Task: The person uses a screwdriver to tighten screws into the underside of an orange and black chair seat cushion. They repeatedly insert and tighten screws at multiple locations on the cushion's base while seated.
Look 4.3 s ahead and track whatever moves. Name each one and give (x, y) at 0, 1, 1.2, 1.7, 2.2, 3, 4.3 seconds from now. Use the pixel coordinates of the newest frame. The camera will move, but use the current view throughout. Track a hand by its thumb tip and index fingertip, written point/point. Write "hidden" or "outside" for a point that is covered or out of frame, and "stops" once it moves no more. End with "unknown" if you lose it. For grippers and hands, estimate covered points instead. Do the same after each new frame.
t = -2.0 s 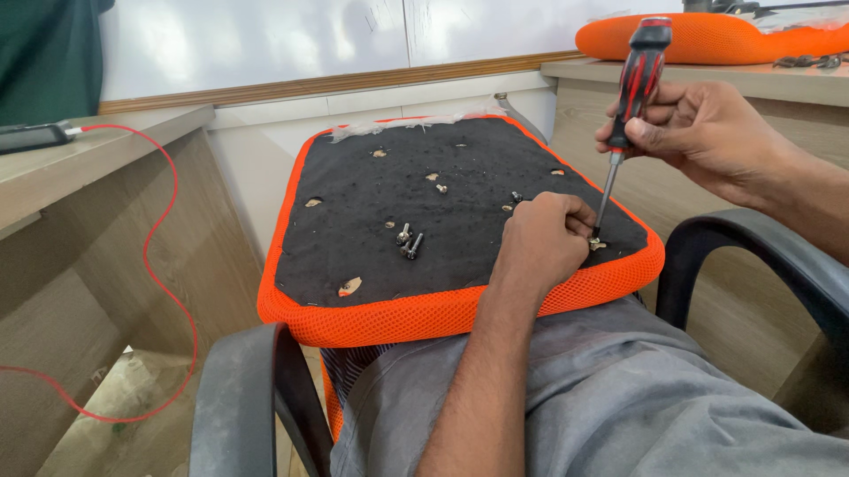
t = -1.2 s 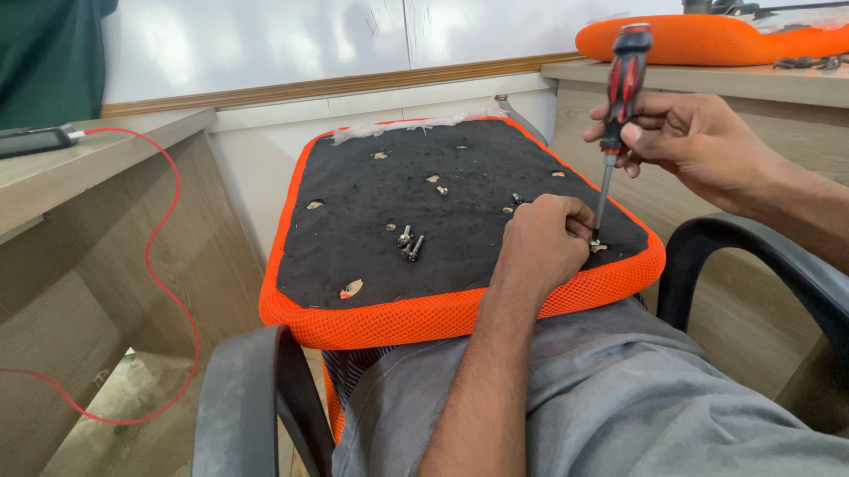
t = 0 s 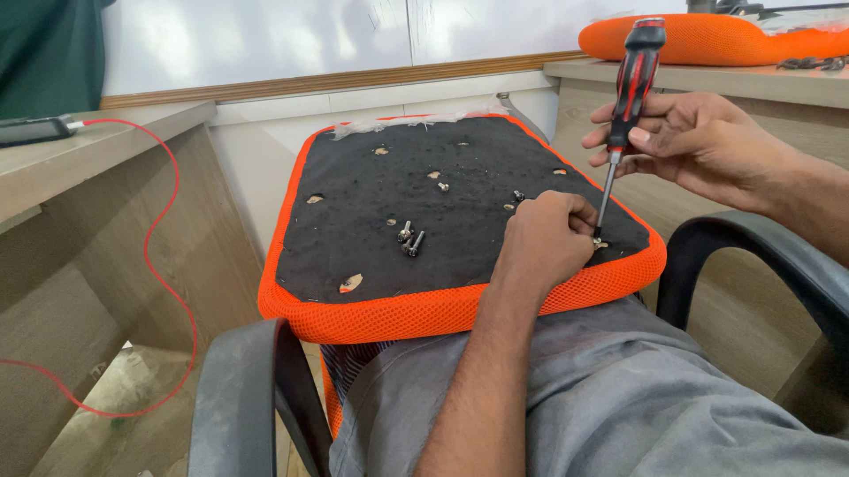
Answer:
left hand: (577, 236)/(594, 221) (575, 234)/(592, 219) (576, 233)/(592, 221) (576, 232)/(593, 220) (575, 232)/(593, 219) (603, 244)/(593, 226) (608, 220)/(598, 219)
right hand: (635, 141)/(602, 122) (630, 132)/(606, 105) (630, 131)/(615, 110) (633, 136)/(603, 109) (623, 132)/(604, 108) (636, 123)/(603, 112) (625, 130)/(605, 116)

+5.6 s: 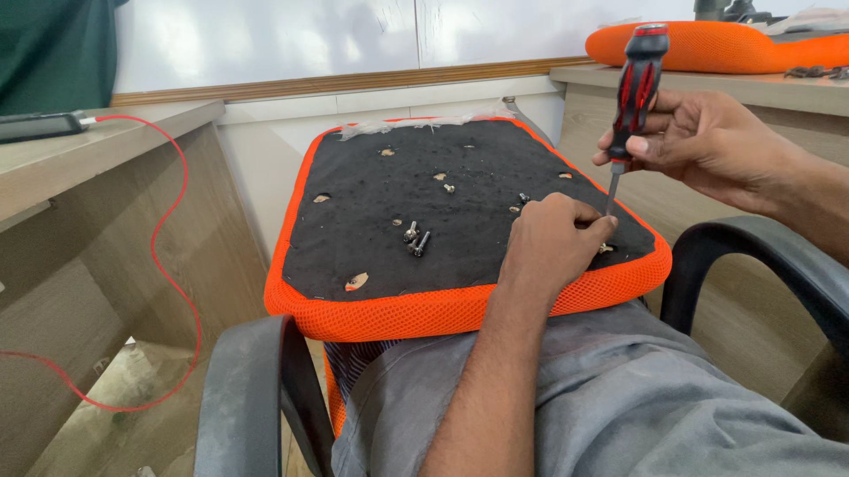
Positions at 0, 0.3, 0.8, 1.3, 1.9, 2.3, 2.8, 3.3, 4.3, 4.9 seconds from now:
right hand: (631, 146)/(613, 124) (639, 135)/(609, 120) (642, 137)/(611, 123) (647, 143)/(614, 127) (650, 143)/(617, 125) (642, 136)/(611, 127) (647, 133)/(614, 123) (648, 137)/(616, 123) (640, 134)/(620, 119) (634, 143)/(620, 123)

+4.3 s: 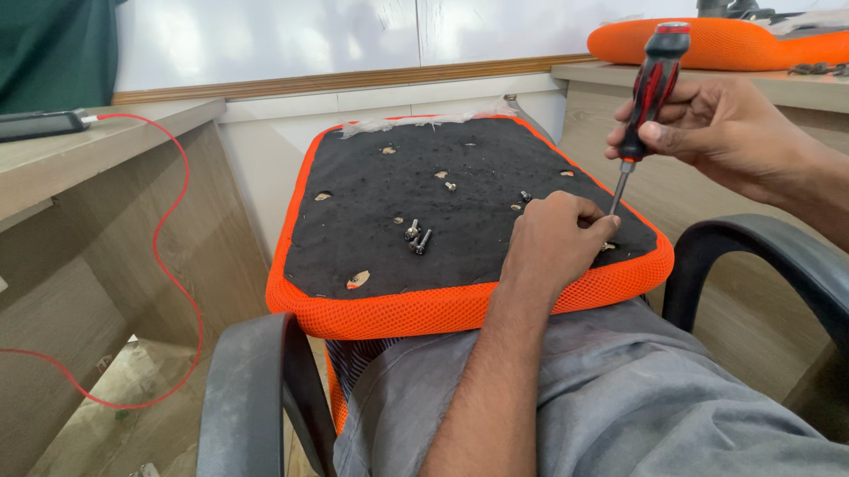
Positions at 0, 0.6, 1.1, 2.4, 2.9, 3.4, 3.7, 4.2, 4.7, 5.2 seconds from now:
right hand: (643, 133)/(622, 117) (636, 141)/(622, 121) (632, 156)/(617, 130) (636, 149)/(619, 131) (639, 154)/(628, 129) (640, 152)/(625, 132) (644, 149)/(617, 132) (640, 153)/(627, 135) (645, 151)/(631, 129) (645, 144)/(608, 135)

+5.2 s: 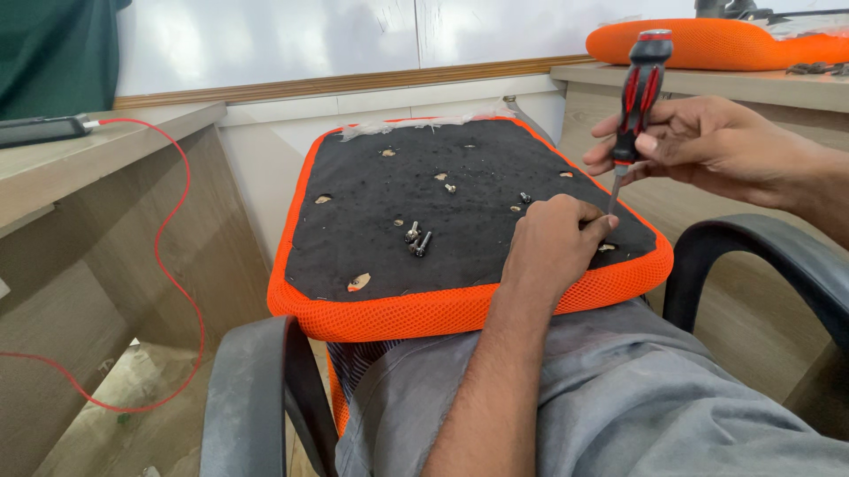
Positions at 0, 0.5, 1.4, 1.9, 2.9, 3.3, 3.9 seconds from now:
red and black screwdriver: (627, 136) (639, 137) (638, 138) (634, 139) (628, 139) (628, 138) (643, 150)
left hand: (617, 219)/(606, 224) (617, 224)/(605, 223) (611, 226)/(605, 228) (613, 227)/(606, 226) (613, 226)/(603, 223) (611, 225)/(603, 224) (571, 214)/(559, 208)
right hand: (643, 144)/(606, 136) (641, 146)/(615, 139) (634, 156)/(621, 140) (637, 156)/(618, 138) (632, 157)/(608, 140) (629, 159)/(614, 140) (621, 172)/(632, 146)

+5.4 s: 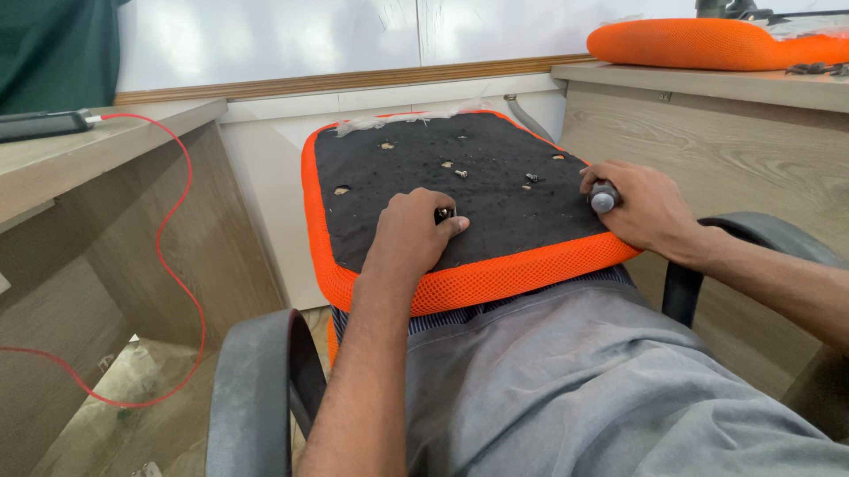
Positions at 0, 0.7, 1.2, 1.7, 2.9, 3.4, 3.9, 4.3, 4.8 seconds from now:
red and black screwdriver: (601, 193) (600, 199) (611, 176) (564, 179) (488, 158) (493, 161) (492, 155) (502, 118) (477, 113)
silver screw: (444, 212) (444, 206) (443, 201) (430, 205) (416, 227) stops
left hand: (467, 222)/(452, 207) (463, 210)/(461, 208) (430, 194)/(434, 190) (432, 180)/(415, 195) (416, 238)/(410, 216) (411, 239)/(407, 218) (414, 244)/(410, 232) (408, 245)/(406, 222) (415, 246)/(404, 219)
right hand: (602, 200)/(588, 190) (578, 205)/(577, 191) (583, 179)/(584, 166) (532, 192)/(525, 181) (464, 156)/(463, 166) (472, 153)/(468, 165) (474, 164)/(472, 151) (480, 124)/(473, 124) (449, 120)/(459, 121)

